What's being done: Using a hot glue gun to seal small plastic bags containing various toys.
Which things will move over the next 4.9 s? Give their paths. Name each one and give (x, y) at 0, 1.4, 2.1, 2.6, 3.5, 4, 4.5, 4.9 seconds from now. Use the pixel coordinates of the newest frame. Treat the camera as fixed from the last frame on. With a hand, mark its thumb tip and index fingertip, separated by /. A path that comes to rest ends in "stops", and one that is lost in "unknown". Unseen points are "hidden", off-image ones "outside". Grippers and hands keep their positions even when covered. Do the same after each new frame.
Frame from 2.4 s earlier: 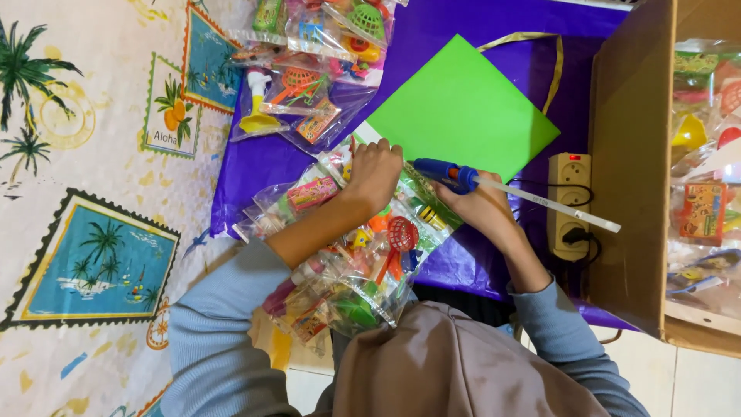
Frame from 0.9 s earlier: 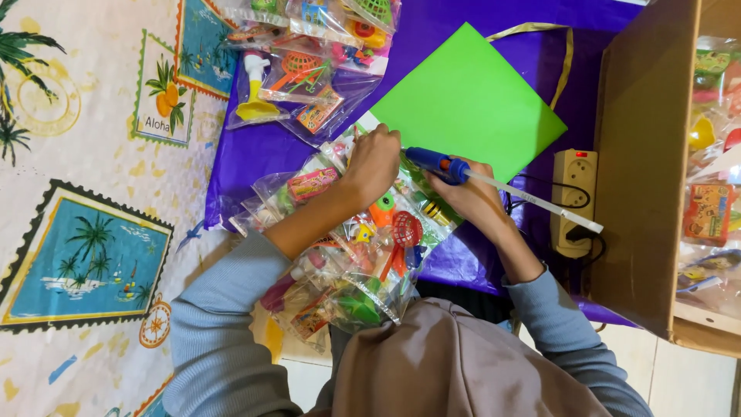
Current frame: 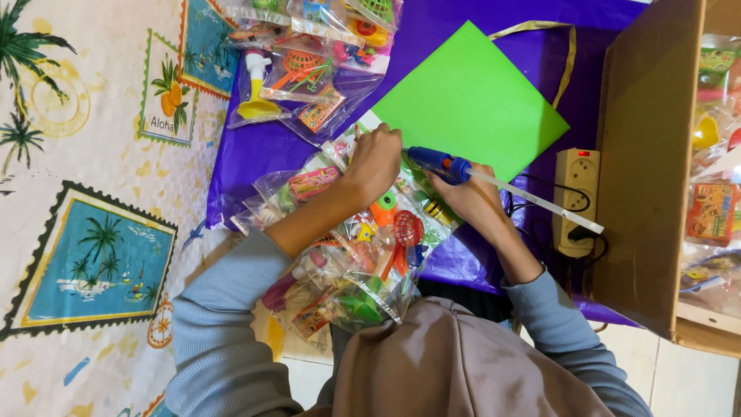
blue hot glue gun: (446, 166) (440, 174) (482, 176) (489, 173) (435, 197) (423, 160) (469, 168) (473, 172)
left hand: (389, 154)/(392, 149) (392, 162)/(394, 154) (404, 164)/(403, 155) (405, 169)/(404, 156) (405, 172)/(399, 151) (408, 174)/(400, 150) (409, 171)/(399, 153) (401, 164)/(391, 159)
right hand: (427, 176)/(440, 177) (429, 189)/(447, 188) (453, 186)/(469, 191) (458, 186)/(471, 182) (463, 218)/(453, 188) (477, 165)/(451, 142) (510, 191)/(496, 149) (473, 180)/(447, 152)

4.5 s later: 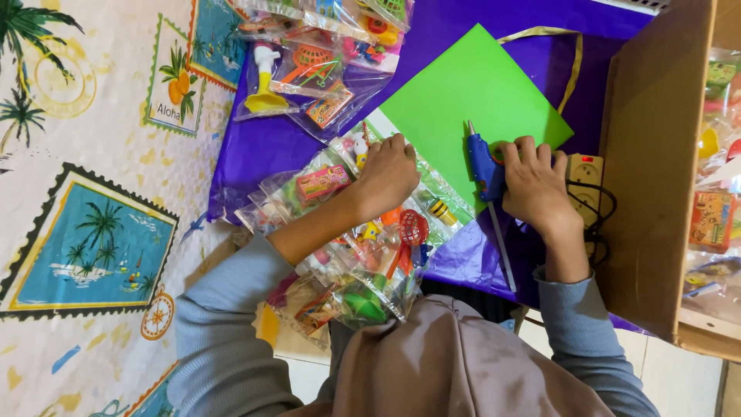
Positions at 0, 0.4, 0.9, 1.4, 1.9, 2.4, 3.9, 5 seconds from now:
left hand: (415, 172)/(406, 153) (407, 164)/(398, 159) (401, 163)/(400, 152) (394, 164)/(400, 147) (389, 139)/(384, 139) (373, 133)/(380, 124) (376, 131)/(380, 121) (378, 127)/(376, 124)
right hand: (516, 196)/(504, 152) (481, 182)/(457, 153) (431, 183)/(413, 159) (433, 183)/(417, 158) (440, 178)/(420, 154) (433, 177)/(415, 155) (426, 175)/(409, 149) (433, 190)/(420, 161)

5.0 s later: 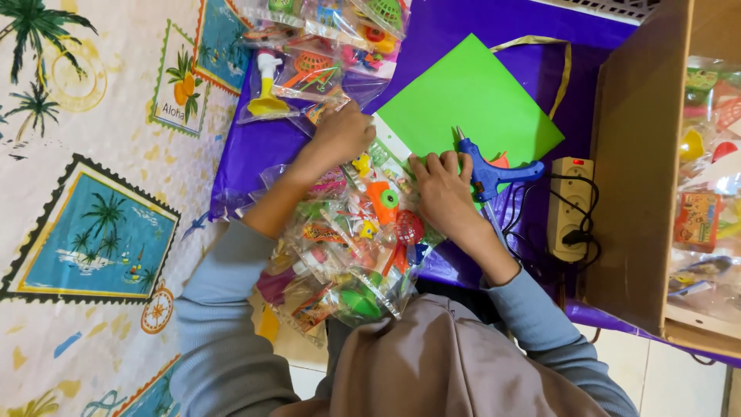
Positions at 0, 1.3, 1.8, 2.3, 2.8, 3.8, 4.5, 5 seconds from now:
left hand: (374, 128)/(372, 126) (440, 267)/(428, 231) (406, 249)/(393, 220) (399, 247)/(386, 223) (365, 241)/(366, 224) (372, 252)/(380, 238) (366, 281)/(377, 248) (431, 249)/(428, 252)
right hand: (427, 189)/(414, 161) (444, 238)/(435, 214) (448, 246)/(437, 215) (434, 260)/(425, 223) (437, 244)/(426, 224) (450, 225)/(450, 230) (438, 259)/(434, 236) (481, 272)/(478, 231)

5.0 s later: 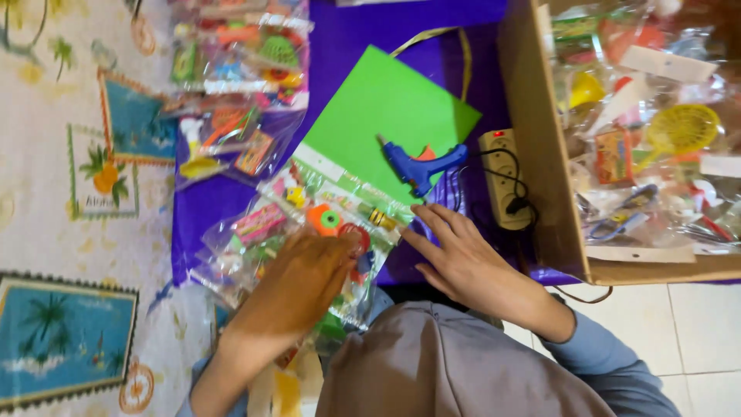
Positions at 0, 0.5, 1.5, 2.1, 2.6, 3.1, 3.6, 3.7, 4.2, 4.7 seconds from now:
bagged blue toy skateboard: (623, 214) (623, 214) (634, 200) (625, 127) (592, 99) stops
bagged small orange box: (614, 156) (614, 156) (661, 86) (613, 21) stops
left hand: (352, 260)/(355, 262) (465, 220)/(498, 194) (566, 213)/(553, 185) (569, 205)/(557, 188) (564, 210)/(552, 191) (561, 212)/(552, 194) (560, 215)/(556, 194) (561, 214)/(555, 194) (565, 214)/(557, 193) (566, 220)/(558, 193)
right hand: (418, 266)/(401, 230) (498, 273)/(484, 244) (637, 163)/(621, 137) (607, 178)/(595, 152) (593, 219)/(579, 215) (633, 239)/(639, 240) (614, 243)/(614, 245) (613, 240)/(613, 242) (604, 227)/(597, 230) (618, 217)/(604, 219)

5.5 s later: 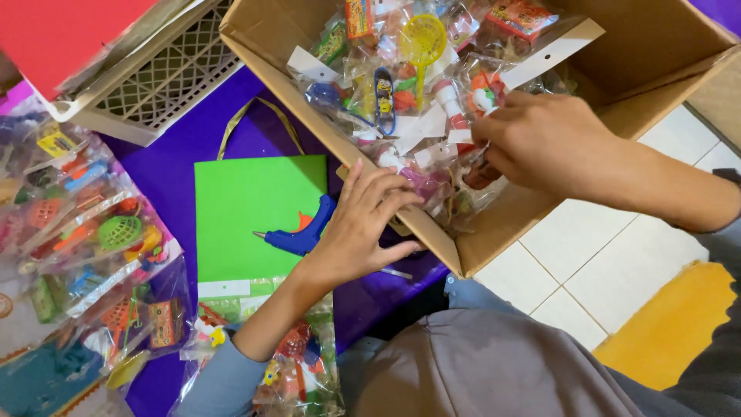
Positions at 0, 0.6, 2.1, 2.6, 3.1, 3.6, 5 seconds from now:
blue hot glue gun: (301, 237) (301, 237) (301, 237) (301, 237) (296, 238) (282, 253) (241, 245)
bagged orange toy car: (482, 171) (383, 246) (330, 307) (142, 386) outside (109, 405) (200, 348)
left hand: (423, 244)/(418, 200) (377, 296)/(363, 241) (321, 369)/(298, 343) outside/(147, 415) outside outside (179, 304)/(185, 304)
right hand: (492, 147)/(488, 137) (432, 226)/(398, 221) (333, 318)/(333, 300) (311, 280)/(282, 277) (322, 240)/(280, 237) (303, 256)/(265, 257) (236, 267)/(241, 265)

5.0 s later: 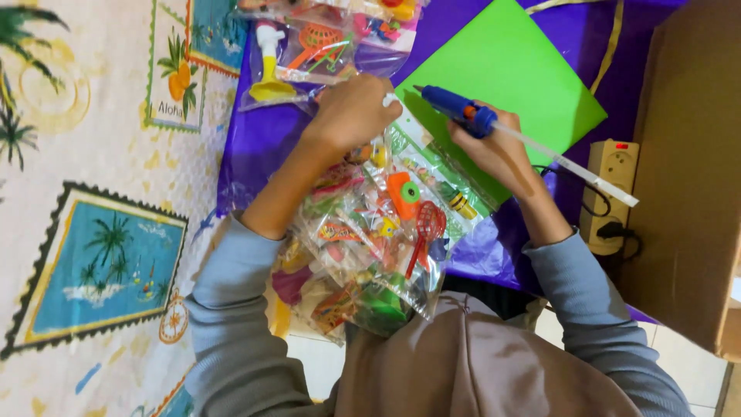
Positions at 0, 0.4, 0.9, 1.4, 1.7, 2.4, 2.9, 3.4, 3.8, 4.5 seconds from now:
blue hot glue gun: (462, 111) (451, 107) (450, 104) (449, 105) (446, 105) (449, 107) (451, 108) (449, 108) (450, 107) (484, 97)
bagged orange toy car: (359, 152) hidden hidden hidden hidden hidden hidden hidden hidden (387, 151)
left hand: (397, 102)/(385, 105) (400, 119)/(395, 99) (398, 121)/(396, 98) (399, 121)/(397, 99) (399, 125)/(397, 100) (398, 123)/(397, 99) (399, 121)/(397, 99) (398, 118)/(397, 97) (399, 117)/(397, 95) (409, 103)/(403, 96)
right hand: (454, 126)/(460, 129) (443, 124)/(459, 127) (443, 122)/(459, 126) (438, 122)/(456, 124) (438, 124)/(457, 124) (439, 121)/(460, 126) (442, 124)/(463, 128) (443, 123)/(464, 128) (446, 123)/(465, 128) (452, 123)/(463, 116)

